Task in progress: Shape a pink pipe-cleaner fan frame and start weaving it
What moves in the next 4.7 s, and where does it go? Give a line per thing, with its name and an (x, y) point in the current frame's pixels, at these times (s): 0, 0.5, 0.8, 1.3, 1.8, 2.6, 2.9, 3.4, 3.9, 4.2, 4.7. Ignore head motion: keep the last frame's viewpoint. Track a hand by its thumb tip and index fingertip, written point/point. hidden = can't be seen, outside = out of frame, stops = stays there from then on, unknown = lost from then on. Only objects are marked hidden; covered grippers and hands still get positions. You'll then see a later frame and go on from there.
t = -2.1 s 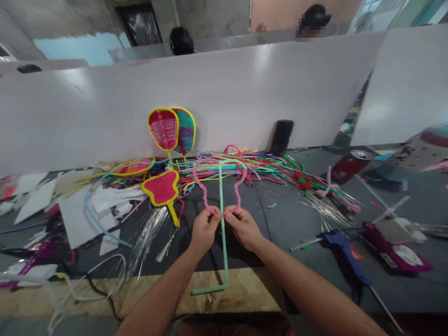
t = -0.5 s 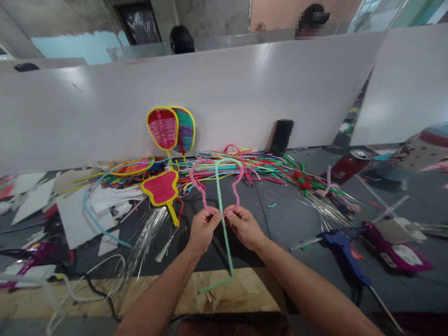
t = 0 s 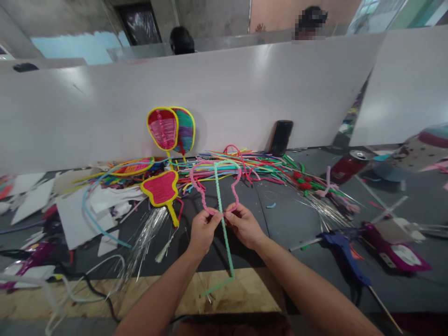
pink pipe-cleaner fan frame with mint green stem: (219, 197) (221, 196) (221, 197) (236, 207) (241, 221) (237, 219) (235, 218) (235, 219) (233, 219) (214, 199) (214, 196)
left hand: (221, 212)/(220, 216) (225, 213)/(222, 212) (225, 215)/(220, 214) (231, 228)/(225, 227) (228, 241)/(223, 238) (224, 238)/(217, 234) (222, 237)/(215, 234) (222, 239)/(216, 236) (223, 236)/(217, 234) (215, 215)/(210, 215) (218, 212)/(215, 213)
right hand: (225, 214)/(228, 213) (226, 213)/(228, 212) (235, 203)/(230, 203) (269, 182)/(268, 181) (274, 185)/(262, 193) (261, 198)/(260, 198) (263, 192)/(258, 199) (257, 198)/(261, 203) (254, 197)/(257, 206) (268, 183)/(268, 180) (229, 217)/(220, 209)

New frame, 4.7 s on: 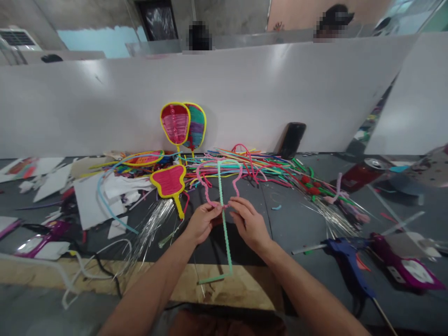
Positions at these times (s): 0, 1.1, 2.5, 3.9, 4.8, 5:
pink pipe-cleaner fan frame with mint green stem: (221, 191) (217, 187) (227, 193) (232, 190) (222, 187) (230, 191)
left hand: (224, 207)/(220, 208) (224, 204)/(220, 206) (225, 210)/(226, 212) (228, 204)/(230, 207) (232, 205)/(225, 204) (235, 209)/(227, 201)
right hand: (234, 213)/(226, 204) (240, 205)/(242, 207) (228, 216)/(227, 217) (235, 210)/(237, 211) (246, 203)/(243, 195) (240, 210)/(230, 202)

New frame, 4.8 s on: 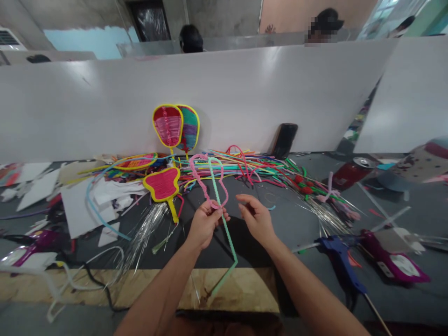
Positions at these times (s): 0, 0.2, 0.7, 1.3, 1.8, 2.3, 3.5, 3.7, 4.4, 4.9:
pink pipe-cleaner fan frame with mint green stem: (216, 190) (224, 194) (224, 195) (230, 193) (235, 195) (227, 201) (216, 214) (210, 220) (206, 225) (206, 226)
left hand: (226, 208)/(219, 207) (229, 212)/(221, 204) (230, 211)/(226, 211) (236, 220)/(231, 207) (235, 228)/(233, 207) (213, 198)/(216, 198) (220, 204)/(225, 200) (222, 200)/(230, 201) (223, 207)/(227, 206) (223, 206)/(226, 206)
right hand: (240, 206)/(237, 198) (235, 213)/(224, 205) (233, 211)/(229, 210) (238, 210)/(231, 207) (233, 213)/(227, 212) (225, 219)/(224, 222) (229, 212)/(227, 205) (224, 215)/(222, 211) (221, 218)/(220, 222) (220, 219)/(220, 223)

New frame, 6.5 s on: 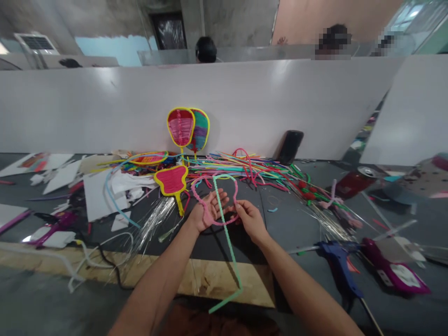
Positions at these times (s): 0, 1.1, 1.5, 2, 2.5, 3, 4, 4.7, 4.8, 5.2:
pink pipe-cleaner fan frame with mint green stem: (221, 207) (210, 212) (208, 216) (203, 227) (203, 227) (205, 230) (204, 230) (212, 225) (211, 226) (207, 222)
left hand: (214, 193)/(220, 190) (211, 198)/(212, 197) (217, 201)/(219, 194) (224, 201)/(225, 199) (221, 197)/(223, 194) (222, 197)/(222, 194) (220, 196)/(222, 193) (228, 213)/(231, 214) (228, 214)/(230, 214) (225, 210)/(224, 211)
right hand: (235, 203)/(233, 204) (228, 214)/(228, 219) (226, 216)/(227, 216) (220, 218)/(221, 226) (220, 220)/(217, 219) (218, 222)/(220, 231) (223, 214)/(220, 224) (232, 205)/(230, 208) (232, 205)/(230, 208) (222, 220)/(226, 232)

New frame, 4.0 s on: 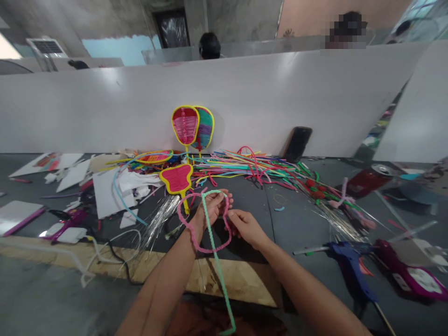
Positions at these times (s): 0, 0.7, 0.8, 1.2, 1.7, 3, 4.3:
pink pipe-cleaner fan frame with mint green stem: (209, 228) (218, 223) (217, 224) (212, 220) (214, 213) (234, 195) (234, 189)
left hand: (225, 194)/(227, 192) (234, 212)/(236, 213) (234, 212)/(235, 213) (230, 208)/(230, 209) (228, 202)/(231, 201) (235, 206)/(236, 201) (235, 205)/(231, 204)
right hand: (228, 212)/(226, 222) (237, 204)/(235, 206) (238, 203)/(236, 206) (228, 218)/(231, 230) (231, 213)/(231, 223) (255, 193)/(251, 194) (238, 205)/(239, 206)

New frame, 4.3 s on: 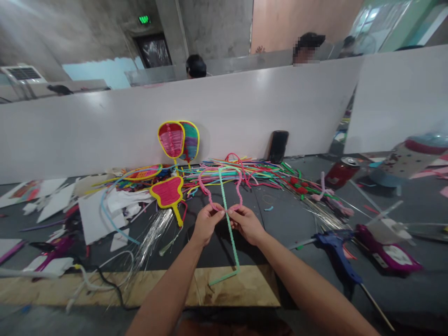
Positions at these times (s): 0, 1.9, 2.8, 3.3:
pink pipe-cleaner fan frame with mint green stem: (224, 196) hidden outside (363, 83)
left hand: (226, 211)/(223, 211) (233, 224)/(238, 217) stops

